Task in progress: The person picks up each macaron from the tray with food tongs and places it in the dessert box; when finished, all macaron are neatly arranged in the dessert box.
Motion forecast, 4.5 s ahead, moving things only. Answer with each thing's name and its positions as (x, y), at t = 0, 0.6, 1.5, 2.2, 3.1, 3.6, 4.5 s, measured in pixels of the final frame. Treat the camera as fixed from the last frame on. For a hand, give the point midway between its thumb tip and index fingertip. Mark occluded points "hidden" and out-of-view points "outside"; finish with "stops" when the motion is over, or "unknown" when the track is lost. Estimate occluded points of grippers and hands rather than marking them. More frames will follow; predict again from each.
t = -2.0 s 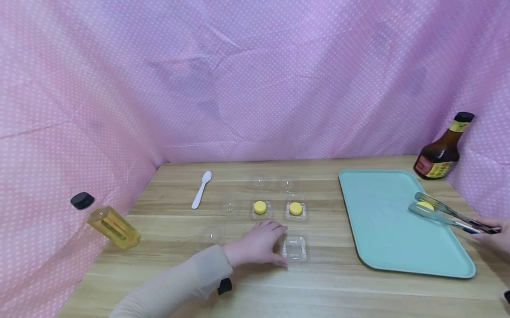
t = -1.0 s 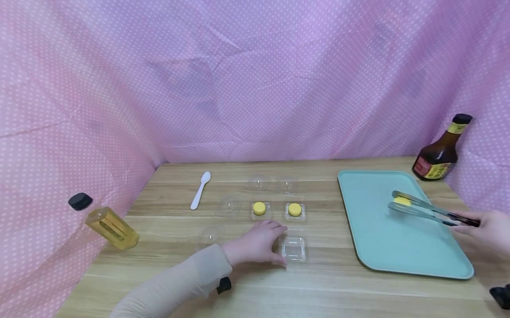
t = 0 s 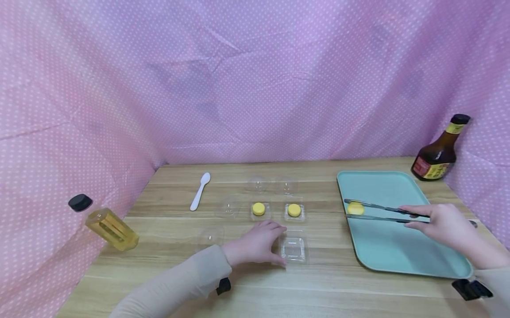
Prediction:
metal food tongs: (387, 213) (362, 221) (333, 240) (326, 241) (326, 240) (329, 236) (344, 218)
yellow macaron: (355, 208) (328, 219) (303, 244) (296, 244) stops
right hand: (406, 218) (374, 223) (346, 240) (338, 240) (340, 240) (341, 235) (339, 221)

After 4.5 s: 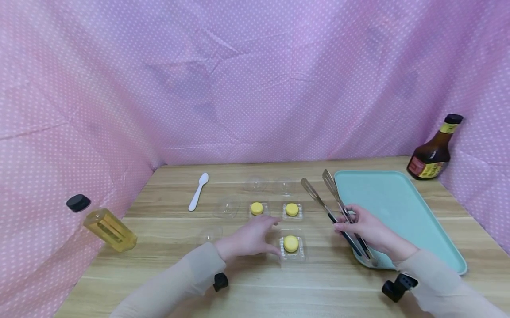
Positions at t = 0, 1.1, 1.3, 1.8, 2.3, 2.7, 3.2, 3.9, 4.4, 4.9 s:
metal food tongs: (341, 216) (328, 216) stops
left hand: (281, 239) (260, 231) (253, 231) (249, 233) (247, 232) (242, 230) (224, 227) (207, 242) stops
right hand: (336, 220) (330, 214) (331, 214) (336, 212) (336, 216) (335, 214) (335, 212) (324, 210) (308, 217) (293, 226)

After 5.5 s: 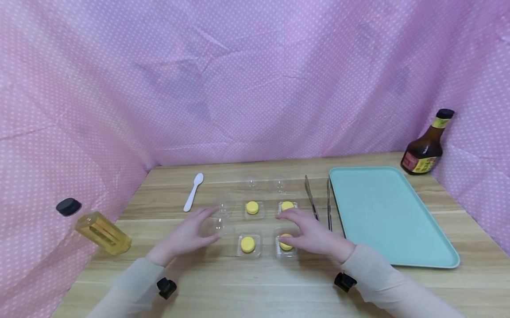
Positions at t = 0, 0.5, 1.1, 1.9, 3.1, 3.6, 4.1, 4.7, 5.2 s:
clear plastic dome lid: (215, 223) (235, 221) (252, 228) (271, 234) (287, 241) (286, 241) (286, 241) (283, 241) (288, 240)
left hand: (216, 223) (239, 220) (255, 227) (270, 232) (281, 243) (282, 244) (282, 244) (276, 245) (282, 242)
right hand: (276, 229) (273, 227) (274, 227) (278, 233) (294, 244) (294, 243) (290, 243) stops

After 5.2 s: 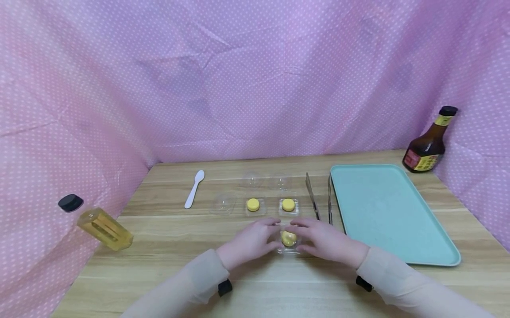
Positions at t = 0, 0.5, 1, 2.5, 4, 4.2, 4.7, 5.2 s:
clear plastic dome lid: (225, 204) (225, 204) (225, 204) (225, 204) (218, 209) (218, 210) (230, 213) (240, 221)
left hand: (283, 240) (283, 239) (281, 239) (220, 202) (217, 212) (218, 213) (229, 213) (239, 221)
right hand: (290, 242) (291, 241) (291, 241) (290, 238) (264, 222) (261, 222) (258, 218) (252, 223)

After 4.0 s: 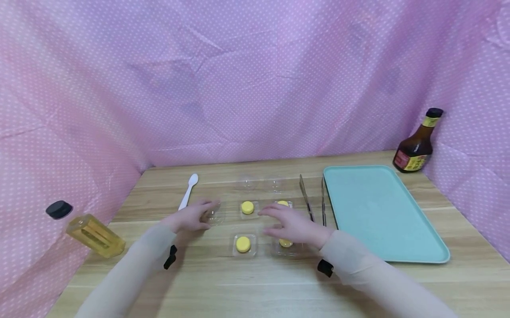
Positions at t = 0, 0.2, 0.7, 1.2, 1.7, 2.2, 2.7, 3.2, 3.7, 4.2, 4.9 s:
clear plastic dome lid: (212, 212) (212, 213) (224, 216) (235, 223) (242, 229) (242, 237) (243, 242) stops
left hand: (212, 216) (212, 216) (224, 216) (234, 224) (238, 230) (239, 237) (234, 243) (234, 244) (234, 244) (233, 247) (232, 237)
right hand: (259, 224) (256, 225) (253, 220) (247, 225) (246, 229) (243, 237) (243, 243) (244, 244) (240, 243) (238, 246) (241, 240)

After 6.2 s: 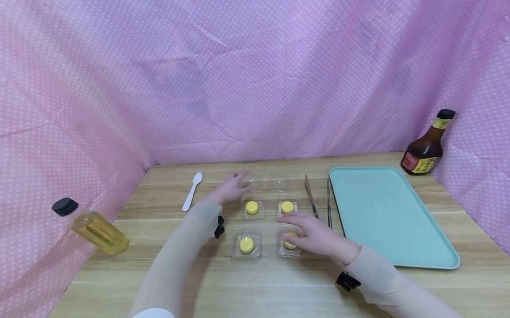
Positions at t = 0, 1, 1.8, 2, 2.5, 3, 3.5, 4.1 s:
clear plastic dome lid: (251, 183) (250, 183) (242, 184) (241, 184) (242, 181) (254, 190) (254, 202) (255, 206)
left hand: (248, 180) (250, 184) (240, 183) (239, 183) (241, 180) (248, 191) (251, 201) (250, 207)
right hand: (279, 231) (287, 210) (280, 191) (279, 191) (272, 189) (263, 191) (259, 202) (257, 206)

